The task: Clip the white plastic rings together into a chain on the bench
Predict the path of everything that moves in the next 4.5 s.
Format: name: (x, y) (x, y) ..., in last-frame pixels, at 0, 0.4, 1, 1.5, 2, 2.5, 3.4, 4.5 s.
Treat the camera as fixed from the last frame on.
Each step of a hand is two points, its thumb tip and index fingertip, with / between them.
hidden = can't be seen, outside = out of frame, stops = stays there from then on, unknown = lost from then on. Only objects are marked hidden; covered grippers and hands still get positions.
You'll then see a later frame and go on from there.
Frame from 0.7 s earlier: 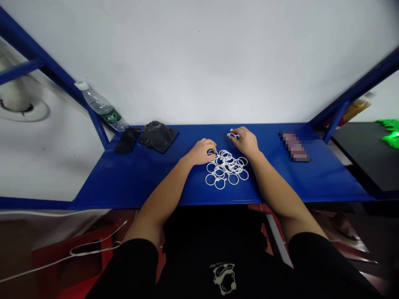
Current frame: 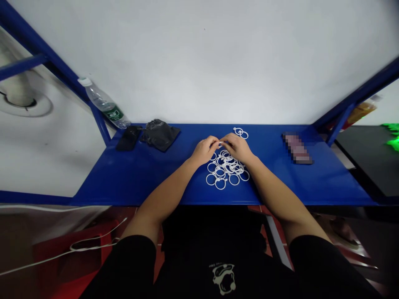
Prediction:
white plastic ring: (221, 143) (220, 144) (233, 137) (234, 136) hidden hidden hidden hidden
white plastic ring: hidden hidden (212, 156) (219, 145) (224, 146) (220, 141) (219, 144) hidden
left hand: (217, 143)/(219, 143) (215, 145)/(219, 146) (210, 148)/(214, 144) (216, 143)/(217, 142) (216, 143)/(219, 138) (216, 141)/(219, 139) (213, 143)/(222, 143) (218, 143)/(220, 145)
right hand: (221, 143)/(217, 143) (221, 143)/(219, 144) (231, 135)/(231, 135) (218, 146)/(218, 146) (222, 140)/(225, 143) (221, 142)/(220, 143) (218, 146)/(218, 148) (224, 145)/(219, 141)

